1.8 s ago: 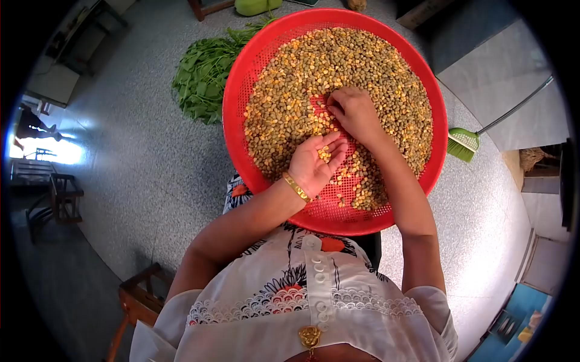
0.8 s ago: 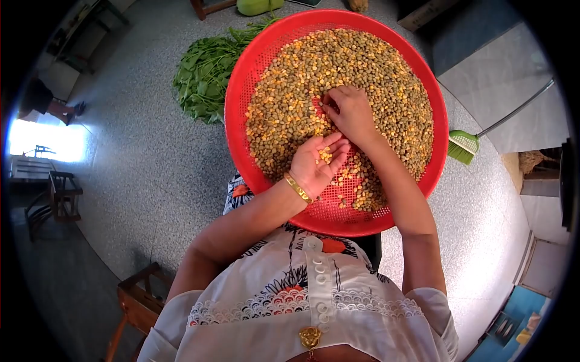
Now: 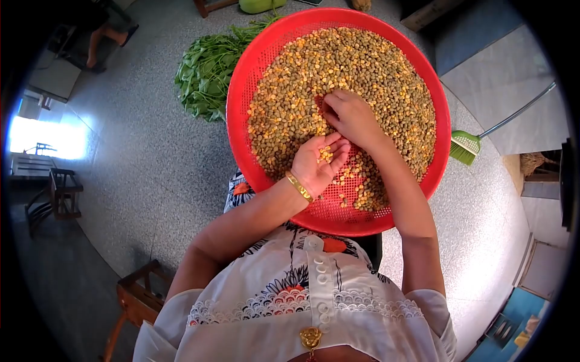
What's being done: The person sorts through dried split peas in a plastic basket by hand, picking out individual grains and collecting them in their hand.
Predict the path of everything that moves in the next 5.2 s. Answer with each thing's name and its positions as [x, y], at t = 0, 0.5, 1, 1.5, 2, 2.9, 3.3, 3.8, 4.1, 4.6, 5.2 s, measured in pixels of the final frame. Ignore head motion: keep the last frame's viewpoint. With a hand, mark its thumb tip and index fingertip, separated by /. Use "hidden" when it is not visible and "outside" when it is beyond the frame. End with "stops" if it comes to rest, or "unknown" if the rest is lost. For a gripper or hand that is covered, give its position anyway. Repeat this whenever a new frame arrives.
handful of yellow split peas: [326, 155] [326, 153] [327, 155] [327, 155] [327, 155] [326, 155] [325, 157] [316, 174] [309, 176] [304, 177] [302, 176]
left hand: [324, 136]/[338, 135] [324, 135]/[339, 133] [325, 136]/[340, 135] [325, 136]/[340, 134] [325, 137]/[342, 136] [324, 136]/[341, 135] [325, 139]/[336, 137] [324, 155]/[336, 154] [313, 157]/[328, 152] [305, 160]/[321, 154] [302, 160]/[319, 155]
right hand: [327, 113]/[331, 106] [339, 117]/[339, 115] [338, 107]/[342, 100] [342, 116]/[347, 110] [342, 120]/[341, 116] [335, 122]/[335, 116] [319, 111]/[318, 103] [338, 109]/[339, 105] [324, 131]/[322, 127] [327, 108]/[332, 103] [348, 113]/[348, 109]

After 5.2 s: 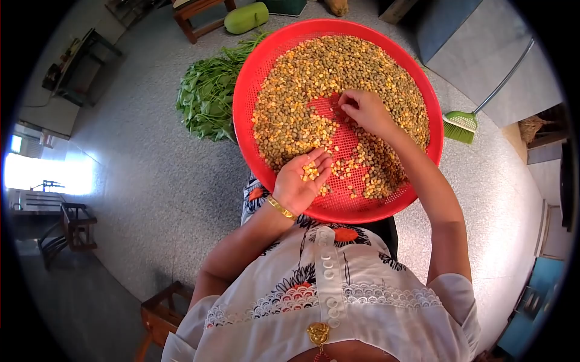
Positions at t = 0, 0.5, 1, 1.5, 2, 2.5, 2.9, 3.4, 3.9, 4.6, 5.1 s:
right hand: [342, 109]/[341, 105] [326, 119]/[330, 116] [315, 118]/[315, 110] [329, 126]/[329, 123] [335, 110]/[338, 103] [318, 152]/[320, 148] [328, 106]/[329, 100] [337, 104]/[333, 97] [317, 135]/[319, 131] [335, 93]/[336, 86] [343, 95]/[338, 88]

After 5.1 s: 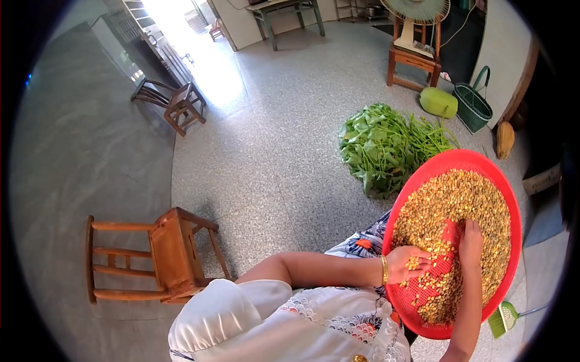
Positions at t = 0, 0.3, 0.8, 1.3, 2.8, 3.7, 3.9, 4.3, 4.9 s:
right hand: [467, 232]/[468, 225] [466, 238]/[468, 228] [469, 235]/[471, 228] [464, 233]/[465, 227] [451, 249]/[456, 242] [441, 233]/[458, 212] [438, 266]/[452, 245] [468, 242]/[470, 240] [464, 242]/[467, 237]

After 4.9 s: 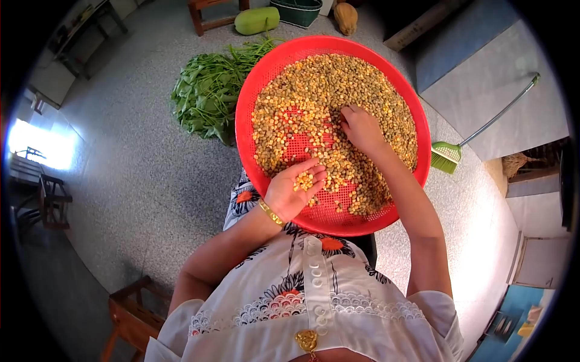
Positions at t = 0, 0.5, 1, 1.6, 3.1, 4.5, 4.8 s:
right hand: [346, 124]/[346, 117] [337, 129]/[338, 122] [338, 107]/[339, 103] [331, 139]/[331, 133] [343, 124]/[347, 119] [338, 130]/[342, 126] [324, 157]/[323, 152]

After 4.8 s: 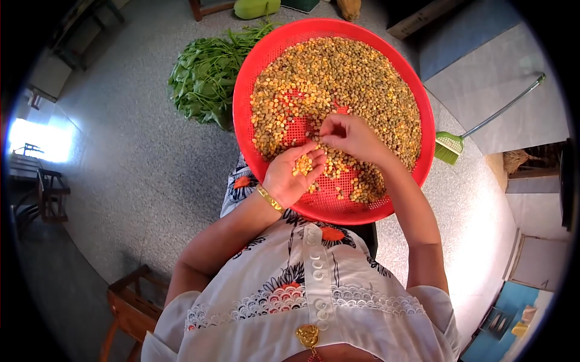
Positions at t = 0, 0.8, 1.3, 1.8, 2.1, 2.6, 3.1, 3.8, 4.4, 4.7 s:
right hand: [326, 142]/[325, 136] [341, 113]/[342, 108] [345, 117]/[344, 114] [333, 120]/[336, 116] [331, 122]/[332, 118] [330, 115]/[334, 109] [330, 115]/[332, 108] [326, 108]/[329, 104] [324, 107]/[325, 103] [327, 108]/[326, 101]

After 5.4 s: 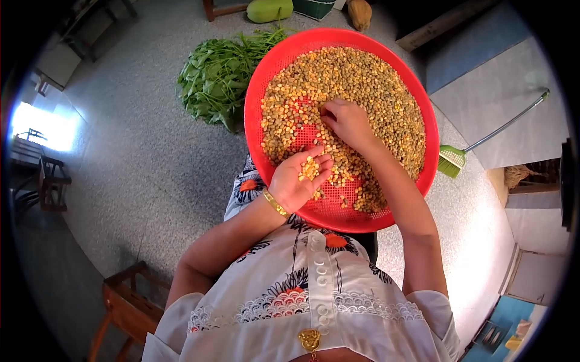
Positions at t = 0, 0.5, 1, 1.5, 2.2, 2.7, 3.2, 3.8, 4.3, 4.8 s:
right hand: [328, 118]/[328, 112] [325, 139]/[326, 134] [332, 124]/[332, 117] [327, 143]/[324, 139] [329, 125]/[329, 121] [323, 116]/[329, 112] [324, 116]/[327, 108] [343, 121]/[343, 117] [336, 127]/[338, 120] [327, 124]/[329, 118]

